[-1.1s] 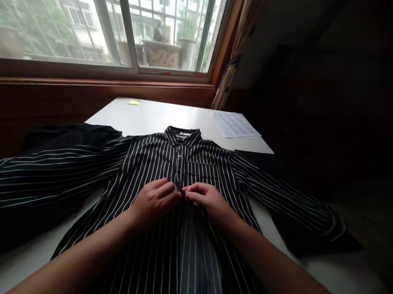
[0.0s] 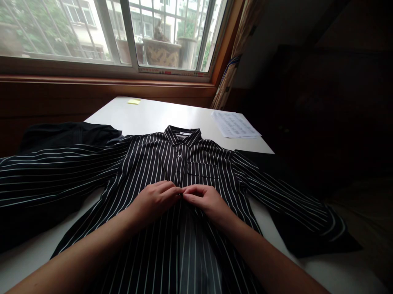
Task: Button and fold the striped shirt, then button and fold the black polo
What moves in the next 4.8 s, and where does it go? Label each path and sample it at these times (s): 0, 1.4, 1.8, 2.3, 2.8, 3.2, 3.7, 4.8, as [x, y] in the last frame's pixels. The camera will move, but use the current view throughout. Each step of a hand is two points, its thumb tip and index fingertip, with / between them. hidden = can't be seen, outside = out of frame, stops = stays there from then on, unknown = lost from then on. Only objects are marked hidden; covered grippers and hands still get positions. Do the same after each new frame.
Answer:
left hand: [179, 198]/[183, 193] [176, 197]/[176, 198] [176, 198]/[178, 198] [176, 196]/[179, 197] [178, 196]/[176, 196] stops

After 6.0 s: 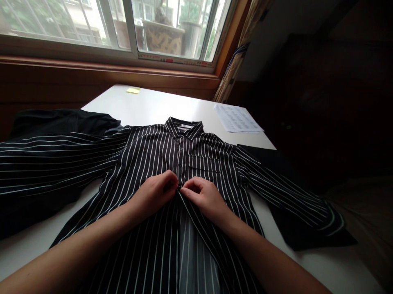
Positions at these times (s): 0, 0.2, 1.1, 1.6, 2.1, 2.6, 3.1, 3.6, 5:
left hand: [174, 187]/[177, 187] [174, 187]/[177, 186] [177, 190]/[179, 184] [176, 190]/[180, 183] [176, 190]/[180, 182] [175, 188]/[178, 182] [171, 195]/[181, 187] [171, 198]/[185, 196] [167, 192]/[183, 188]
right hand: [183, 189]/[183, 192] [183, 189]/[183, 191] [183, 189]/[183, 191] [183, 189]/[183, 191] [182, 190]/[183, 193] [185, 188]/[184, 186] [181, 203]/[180, 178] [181, 208]/[180, 176] [181, 208]/[182, 175]

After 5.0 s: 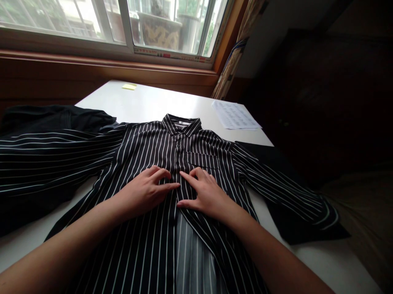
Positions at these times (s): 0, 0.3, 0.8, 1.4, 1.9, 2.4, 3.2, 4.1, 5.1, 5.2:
black shirt with white stripes: [177, 194] [177, 194] [177, 194] [177, 194] [177, 194] [177, 193] [176, 185] [178, 185] [182, 189] [182, 189]
left hand: [164, 189]/[180, 185] [164, 190]/[182, 187] [165, 190]/[181, 185] [167, 193]/[182, 189] [171, 192]/[181, 177] [170, 190]/[178, 173] [171, 176]/[177, 161] [165, 182]/[172, 179] [174, 202]/[175, 200] [175, 202]/[175, 201]
right hand: [178, 206]/[179, 173] [178, 205]/[179, 173] [178, 205]/[179, 173] [178, 206]/[179, 173] [179, 208]/[179, 173] [184, 205]/[179, 176] [185, 177]/[183, 160] [198, 176]/[193, 169] [196, 194]/[194, 193] [196, 193]/[195, 193]

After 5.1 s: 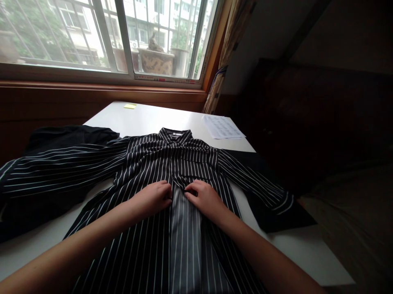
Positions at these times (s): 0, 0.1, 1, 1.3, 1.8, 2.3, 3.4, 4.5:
left hand: [169, 200]/[170, 199] [170, 200]/[170, 200] [177, 192]/[174, 192] [176, 194]/[173, 193] [177, 197]/[174, 196] [176, 196]/[170, 196] [176, 194]/[171, 196] [174, 198]/[173, 197]
right hand: [187, 193]/[185, 192] [187, 192]/[186, 192] [180, 192]/[177, 192] [181, 190]/[177, 193] [179, 193]/[178, 198] [180, 193]/[177, 197] [177, 199]/[176, 197] [178, 198]/[177, 198]

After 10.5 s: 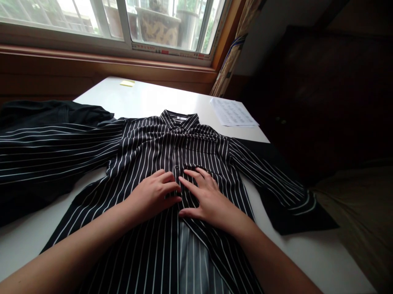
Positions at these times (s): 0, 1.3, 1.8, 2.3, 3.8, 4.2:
left hand: [179, 199]/[180, 192] [168, 190]/[178, 188] [166, 184]/[176, 175] stops
right hand: [181, 214]/[179, 178] [180, 213]/[179, 178] [183, 202]/[176, 198] [184, 201]/[177, 193] [185, 200]/[177, 194] [185, 203]/[178, 199]

